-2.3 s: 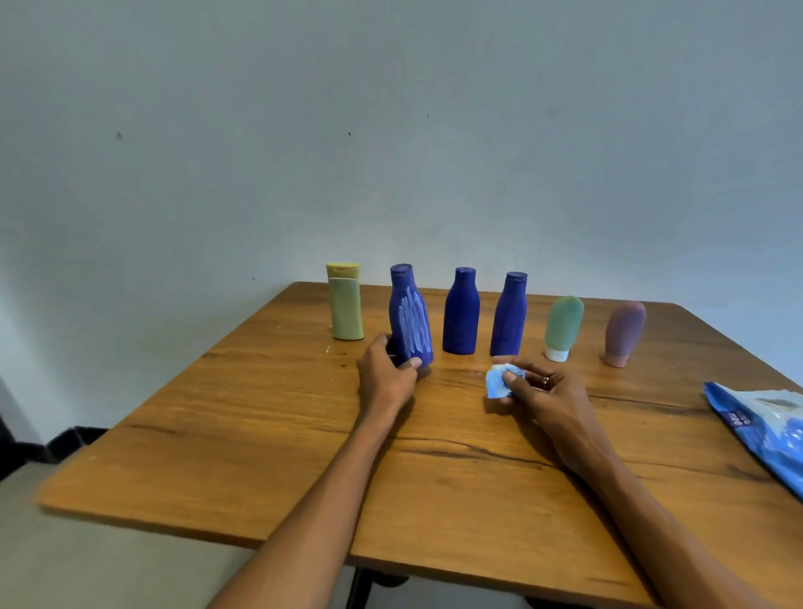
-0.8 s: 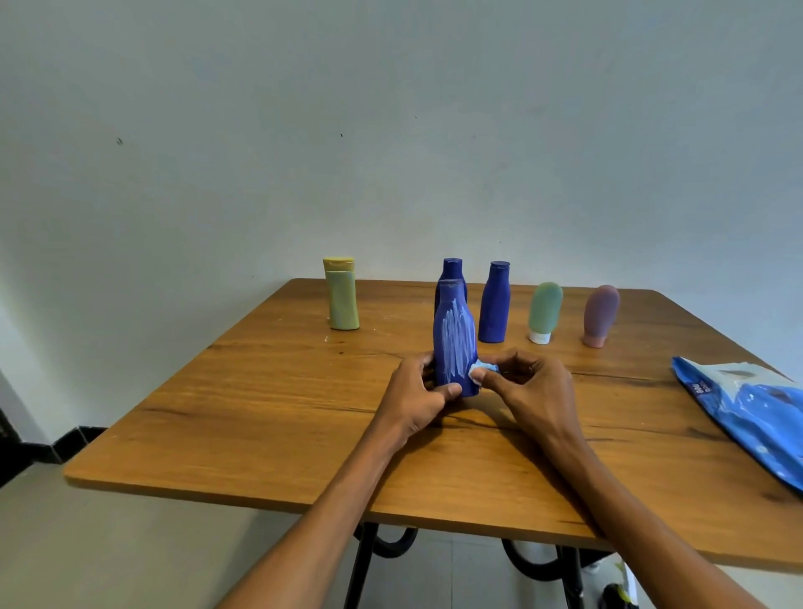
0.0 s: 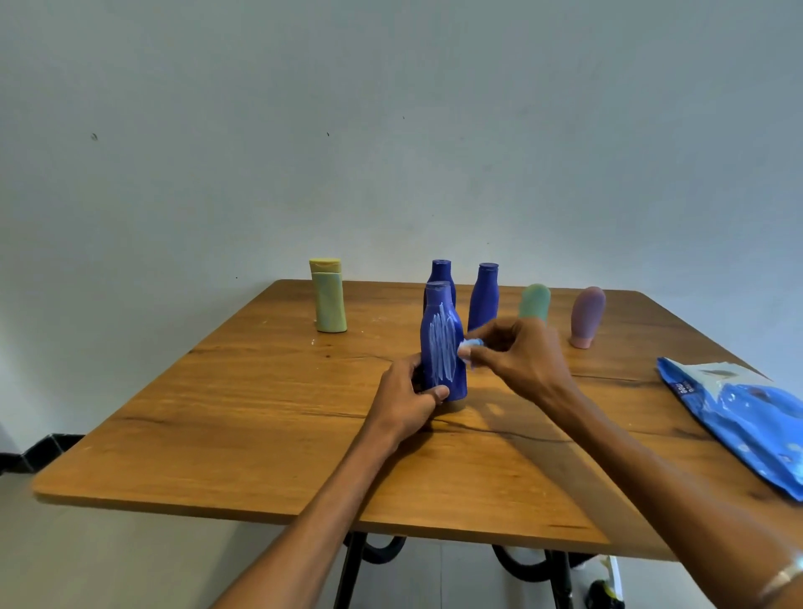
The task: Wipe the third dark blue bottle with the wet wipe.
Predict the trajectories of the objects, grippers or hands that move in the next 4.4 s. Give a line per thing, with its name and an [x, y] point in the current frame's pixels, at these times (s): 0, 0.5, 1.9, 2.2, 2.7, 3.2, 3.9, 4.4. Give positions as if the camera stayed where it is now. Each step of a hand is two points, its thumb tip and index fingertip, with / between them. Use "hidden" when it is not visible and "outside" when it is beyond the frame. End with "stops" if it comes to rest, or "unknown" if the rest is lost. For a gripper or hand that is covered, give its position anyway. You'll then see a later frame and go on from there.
dark blue bottle: [443, 344] [446, 345] [443, 344] [436, 342] [444, 346] [444, 346] [426, 335] [421, 332]
light blue wet wipe: [469, 345] [474, 345] [460, 308] [459, 318] [450, 303] [451, 340] [455, 385] [461, 370]
left hand: [449, 387]/[439, 353] [448, 387]/[436, 351] [454, 384]/[440, 355] [447, 384]/[438, 360] [450, 387]/[445, 366] [451, 386]/[448, 368] [432, 371]/[425, 349] [440, 372]/[427, 348]
right hand: [460, 349]/[466, 339] [465, 347]/[469, 336] [455, 318]/[451, 295] [455, 328]/[448, 306] [458, 307]/[451, 285] [453, 348]/[446, 329] [447, 392]/[444, 378] [450, 377]/[454, 356]

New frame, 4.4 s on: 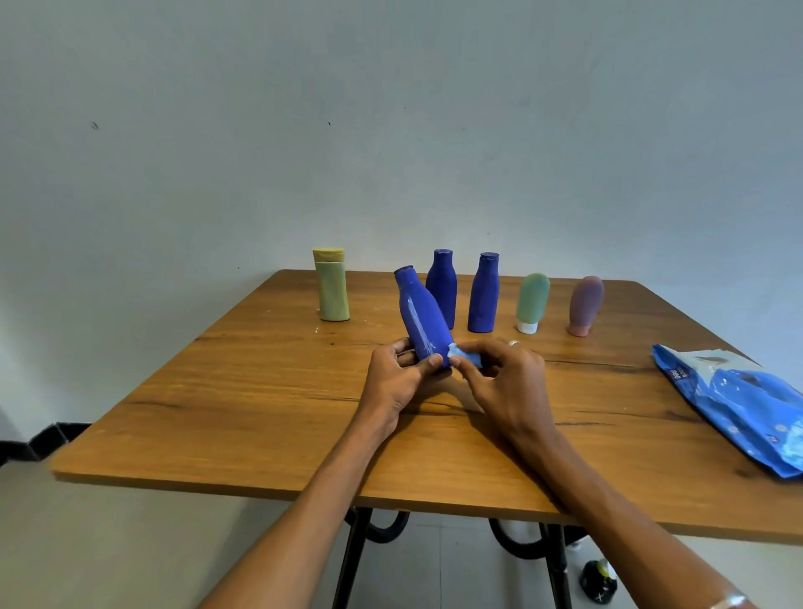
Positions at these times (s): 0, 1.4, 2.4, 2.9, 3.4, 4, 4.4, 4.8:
dark blue bottle: [424, 319] [441, 320] [449, 331] [454, 335] [454, 331] [460, 337] stops
light blue wet wipe: [463, 355] [453, 354] [458, 342] [452, 306] [442, 358] [468, 281] [480, 278] [452, 286]
left hand: [443, 358]/[430, 335] [442, 355]/[458, 350] [444, 370]/[459, 355] [446, 369]/[462, 358] [451, 372]/[469, 362] stops
right hand: [453, 362]/[456, 343] [454, 366]/[455, 345] [463, 353]/[459, 332] [459, 315]/[454, 296] [450, 362]/[440, 347] [469, 287]/[463, 271] [476, 281]/[476, 264] [458, 291]/[454, 276]

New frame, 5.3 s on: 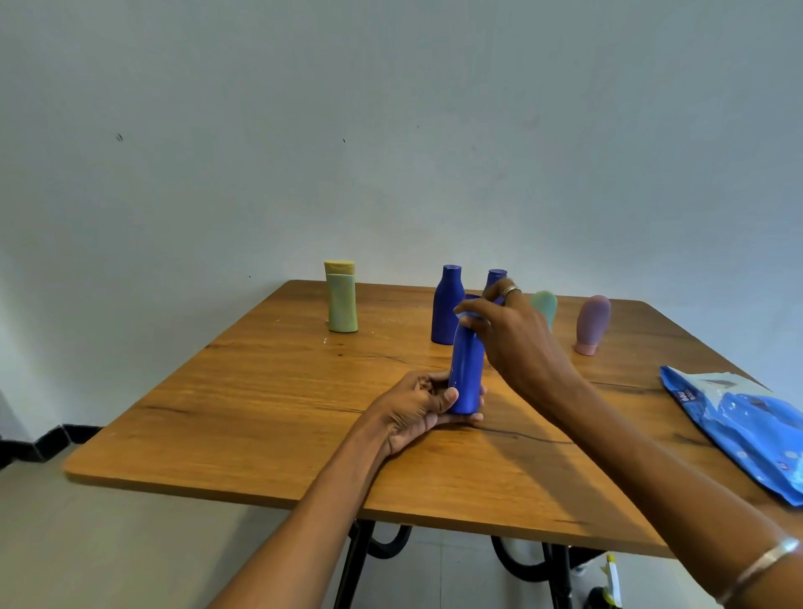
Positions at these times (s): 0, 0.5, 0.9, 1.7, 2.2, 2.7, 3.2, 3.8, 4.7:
dark blue bottle: [468, 357] [460, 348] [465, 353] [454, 348] [449, 343] [446, 344] [444, 345] [436, 341] [449, 343]
light blue wet wipe: [465, 315] [453, 383] [465, 336] [466, 383] [467, 393] [464, 389] [459, 381] [459, 387] [457, 378]
left hand: [459, 396]/[470, 381] [460, 396]/[470, 374] [479, 409]/[475, 378] [474, 400]/[453, 369] [466, 390]/[448, 362] [454, 388]/[448, 363] [445, 367]/[454, 370] [438, 363]/[448, 368] [448, 383]/[453, 362]
right hand: [469, 322]/[462, 306] [465, 405]/[451, 376] [484, 347]/[469, 326] [479, 399]/[464, 376] [476, 398]/[470, 381] [460, 397]/[458, 382] [463, 391]/[462, 371] [453, 394]/[454, 381] [456, 392]/[456, 364]

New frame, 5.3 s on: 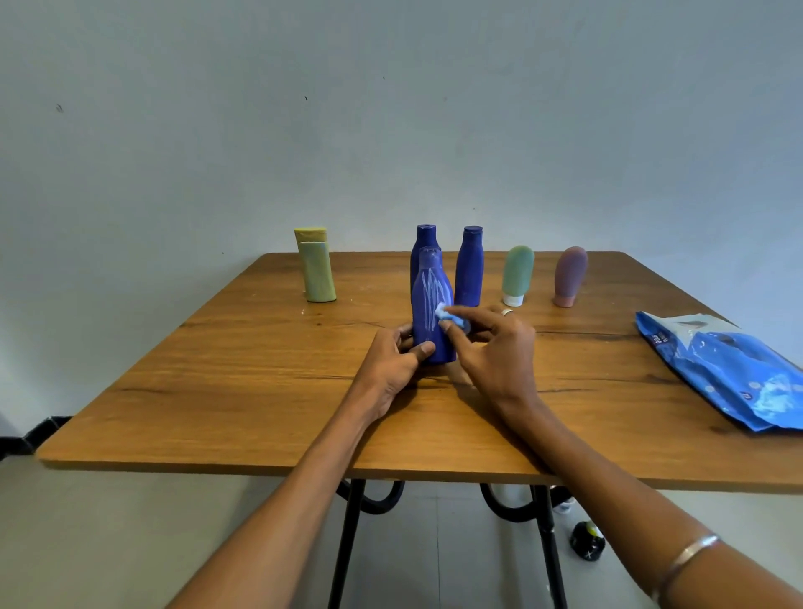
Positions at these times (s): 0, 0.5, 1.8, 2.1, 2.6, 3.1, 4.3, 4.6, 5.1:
light blue wet wipe: [447, 315] [437, 300] [436, 262] [424, 294] [425, 282] [427, 283] [427, 349] [430, 359] [441, 348]
left hand: [432, 346]/[433, 321] [432, 348]/[438, 331] [437, 346]/[436, 327] [435, 346]/[432, 332] [435, 349]/[431, 335] [435, 348]/[430, 330] [424, 350]/[427, 354] [426, 333]/[434, 335] [424, 334]/[419, 328]
right hand: [447, 322]/[450, 300] [444, 314]/[441, 291] [438, 269]/[436, 250] [434, 309]/[425, 292] [431, 288]/[420, 273] [437, 297]/[422, 273] [427, 384]/[414, 360] [431, 378]/[421, 358] [442, 360]/[435, 340]

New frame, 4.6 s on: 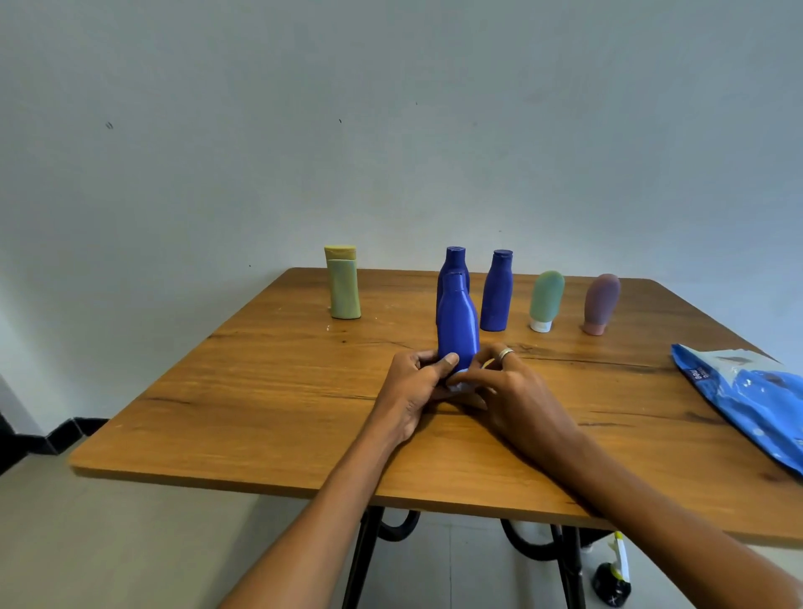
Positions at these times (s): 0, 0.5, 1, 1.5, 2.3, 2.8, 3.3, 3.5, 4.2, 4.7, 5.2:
dark blue bottle: [457, 326] [451, 326] [441, 316] [431, 313] [432, 312] [421, 305] [433, 307] [432, 312] [437, 322] [427, 320] [445, 324]
light blue wet wipe: [459, 384] [471, 373] [460, 373] [462, 364] [463, 354] [453, 354] [451, 350] [460, 333] [446, 328] [426, 372] [447, 273]
left hand: [454, 357]/[462, 358] [453, 358]/[447, 351] [445, 346]/[440, 331] [436, 342]/[432, 328] [442, 343]/[429, 341] [448, 341]/[437, 332] [438, 329]/[445, 341] [453, 337]/[445, 337] [409, 324]/[449, 337] [405, 328]/[432, 338] [433, 330]/[450, 326]
right hand: [460, 404]/[449, 382] [472, 386]/[465, 364] [470, 368]/[466, 359] [470, 364]/[467, 352] [458, 356]/[464, 344] [446, 362]/[450, 346] [447, 361]/[450, 347] [458, 344]/[460, 324] [450, 338]/[439, 322] [436, 394]/[422, 372] [452, 278]/[443, 263]

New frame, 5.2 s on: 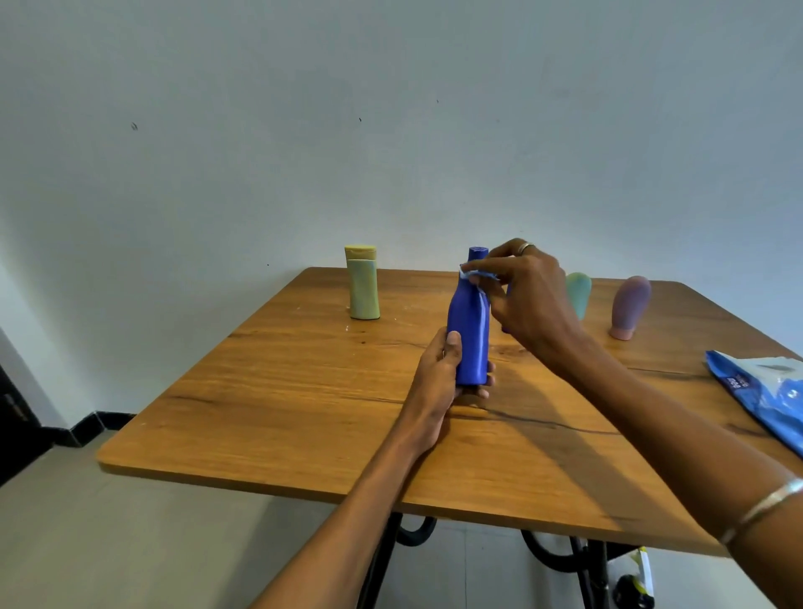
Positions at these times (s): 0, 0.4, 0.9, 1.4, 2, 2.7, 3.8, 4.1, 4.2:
dark blue bottle: [469, 326] [463, 330] [469, 339] [473, 338] [474, 344] [447, 327] [431, 307] [423, 298] [420, 295]
light blue wet wipe: [472, 274] [454, 318] [478, 273] [490, 270] [491, 296] [483, 378] [480, 349] [474, 339] [472, 337]
left hand: [457, 333]/[473, 328] [468, 345]/[466, 317] [463, 357]/[465, 323] [467, 355]/[474, 328] [470, 355]/[477, 335] [441, 339]/[453, 327] [430, 318]/[429, 306] [418, 308]/[414, 294] [417, 304]/[412, 290]
right hand: [477, 279]/[468, 263] [470, 338]/[449, 311] [486, 269]/[468, 262] [493, 272]/[483, 258] [493, 301]/[485, 283] [475, 388]/[479, 374] [484, 350]/[484, 338] [476, 340]/[478, 326] [473, 339]/[476, 324]

